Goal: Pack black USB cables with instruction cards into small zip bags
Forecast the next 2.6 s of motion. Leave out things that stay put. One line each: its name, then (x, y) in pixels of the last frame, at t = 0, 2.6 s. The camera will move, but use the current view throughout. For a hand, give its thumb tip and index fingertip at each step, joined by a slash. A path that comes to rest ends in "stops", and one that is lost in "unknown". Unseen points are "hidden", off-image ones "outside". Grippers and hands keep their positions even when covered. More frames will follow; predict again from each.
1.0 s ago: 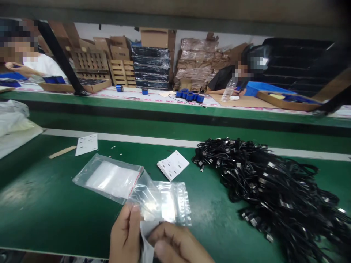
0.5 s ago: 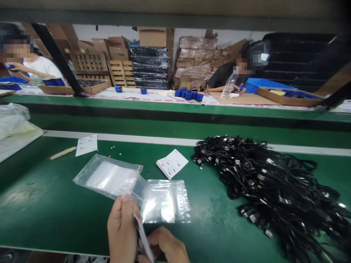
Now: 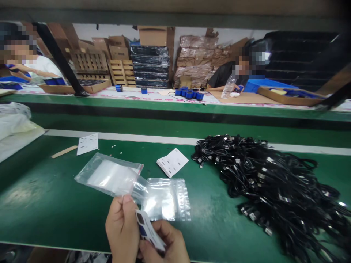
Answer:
small clear zip bag: (135, 191) (160, 202)
folded white instruction card: (149, 232) (157, 200)
left hand: (130, 195)/(133, 211) (173, 215)/(175, 225)
right hand: (140, 242)/(141, 241) (201, 204)/(203, 198)

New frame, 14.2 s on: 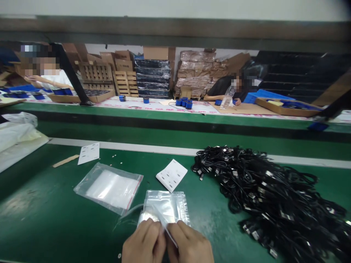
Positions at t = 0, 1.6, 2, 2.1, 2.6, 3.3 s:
small clear zip bag: (144, 218) hidden hidden hidden (156, 219) (152, 224)
folded white instruction card: (167, 232) hidden hidden hidden (152, 212) (150, 211)
coiled black USB cable: hidden hidden hidden hidden (191, 214) (183, 236)
right hand: (175, 234)/(167, 236) (189, 201)/(183, 201) (200, 164)/(202, 158) (201, 166)/(201, 162) (189, 217)/(184, 209) (189, 239)/(180, 238)

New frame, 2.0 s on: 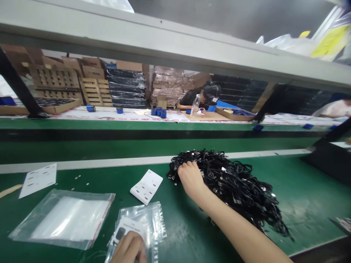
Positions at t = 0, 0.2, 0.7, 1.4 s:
small clear zip bag: hidden hidden (130, 240) (125, 248)
coiled black USB cable: hidden hidden (162, 223) (159, 250)
right hand: (174, 171)/(175, 164) (174, 172)/(174, 168) (159, 226)/(157, 219) (165, 251)/(156, 253)

